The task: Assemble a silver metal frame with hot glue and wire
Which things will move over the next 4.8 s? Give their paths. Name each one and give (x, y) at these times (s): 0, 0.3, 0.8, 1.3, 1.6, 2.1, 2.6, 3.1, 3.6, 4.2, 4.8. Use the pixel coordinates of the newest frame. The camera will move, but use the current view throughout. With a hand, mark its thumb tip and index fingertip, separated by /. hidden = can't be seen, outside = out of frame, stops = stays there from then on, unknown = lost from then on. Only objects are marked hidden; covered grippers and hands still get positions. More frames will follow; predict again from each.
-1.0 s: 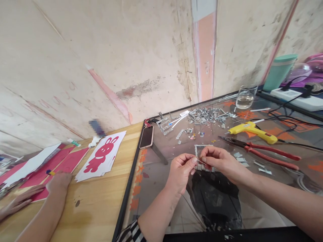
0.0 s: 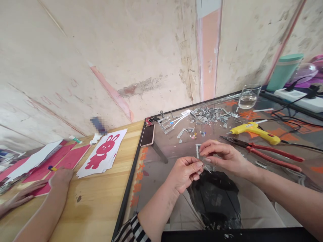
thin silver wire piece: (205, 166) (206, 168) (204, 166) (203, 163) (202, 163) (202, 165) (203, 164) (202, 163) (200, 159) (202, 166) (203, 166)
right hand: (207, 160)/(203, 158) (207, 159)/(207, 162) (208, 163)/(207, 165) (208, 161)/(205, 163) (208, 161)/(204, 163) (208, 162)/(206, 165) (207, 160)/(208, 164) (206, 159)/(208, 164) (204, 157)/(207, 163) (214, 164)/(203, 165) (209, 161)/(204, 163)

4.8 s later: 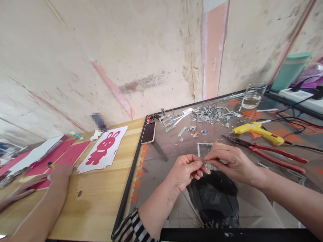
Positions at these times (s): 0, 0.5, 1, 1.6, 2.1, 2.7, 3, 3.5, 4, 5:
right hand: (211, 160)/(206, 162) (207, 159)/(207, 164) (207, 158)/(208, 160) (206, 159)/(208, 163) (207, 157)/(208, 159) (207, 157)/(208, 160) (207, 156)/(208, 160) (206, 157)/(206, 160) (204, 156)/(208, 159) (209, 158)/(207, 160)

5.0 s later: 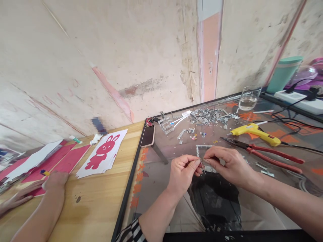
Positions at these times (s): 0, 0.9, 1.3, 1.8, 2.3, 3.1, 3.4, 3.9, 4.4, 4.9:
left hand: (200, 160)/(203, 163) (198, 157)/(200, 161) (199, 160)/(202, 163) (199, 161)/(200, 158) (200, 161)/(199, 161) (199, 159)/(199, 161) (203, 165)/(202, 166) (204, 167)/(202, 156) (198, 157)/(198, 158) (202, 160)/(201, 163)
right hand: (207, 160)/(206, 162) (208, 161)/(201, 158) (206, 159)/(205, 162) (206, 158)/(206, 162) (206, 159)/(204, 161) (203, 161)/(201, 161) (202, 160)/(201, 160) (204, 153)/(205, 157) (204, 159)/(201, 157) (202, 163)/(199, 159)

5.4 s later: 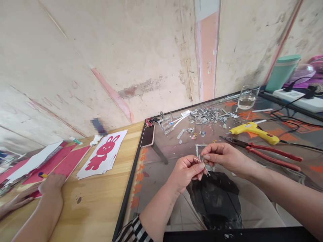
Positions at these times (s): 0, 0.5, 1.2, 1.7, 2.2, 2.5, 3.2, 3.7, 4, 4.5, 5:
left hand: (205, 164)/(202, 166) (208, 168)/(204, 168) (205, 165)/(201, 167) (207, 169)/(203, 168) (204, 165)/(200, 167) (205, 167)/(201, 169) (206, 170)/(203, 170) (205, 170)/(202, 170) (208, 170)/(205, 172) (203, 165)/(201, 168) (200, 164)/(199, 164)
right hand: (204, 157)/(203, 158) (203, 159)/(205, 161) (204, 159)/(207, 161) (204, 162)/(207, 162) (204, 159)/(204, 161) (204, 160)/(205, 165) (205, 161)/(210, 165) (206, 163)/(213, 167) (209, 163)/(219, 168) (203, 158)/(208, 164) (208, 160)/(201, 156)

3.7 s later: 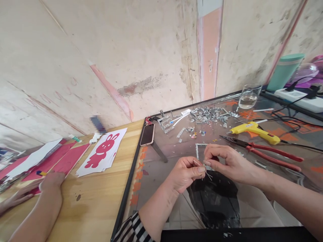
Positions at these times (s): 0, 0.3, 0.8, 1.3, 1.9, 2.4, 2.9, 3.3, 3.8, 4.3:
thin silver wire piece: (206, 170) (207, 170) (202, 165) (201, 164) (204, 167) (203, 168) (204, 169) (204, 168) (202, 167) (204, 170)
left hand: (205, 169)/(202, 169) (208, 169)/(205, 171) (203, 165)/(201, 167) (200, 164)/(199, 163) (205, 165)/(201, 167) (204, 166)/(201, 167) (204, 167)/(200, 167) (205, 167)/(201, 168) (202, 165)/(199, 166) (204, 168)/(201, 169)
right hand: (207, 162)/(213, 167) (209, 162)/(219, 168) (203, 157)/(208, 163) (208, 159)/(201, 155) (203, 160)/(209, 166) (205, 153)/(209, 161) (207, 162)/(203, 162) (205, 162)/(213, 166) (208, 154)/(204, 156) (210, 165)/(203, 163)

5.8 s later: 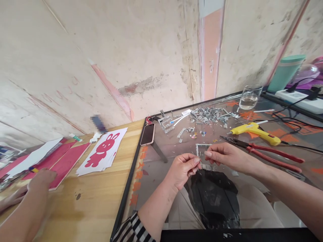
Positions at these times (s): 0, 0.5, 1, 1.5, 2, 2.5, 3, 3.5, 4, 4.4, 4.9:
right hand: (205, 155)/(208, 162) (204, 165)/(211, 170) (205, 164)/(211, 170) (203, 157)/(202, 159) (203, 157)/(206, 161) (202, 157)/(207, 161) (202, 160)/(201, 160) (204, 160)/(203, 160) (205, 159)/(200, 150) (227, 135)/(224, 134) unknown

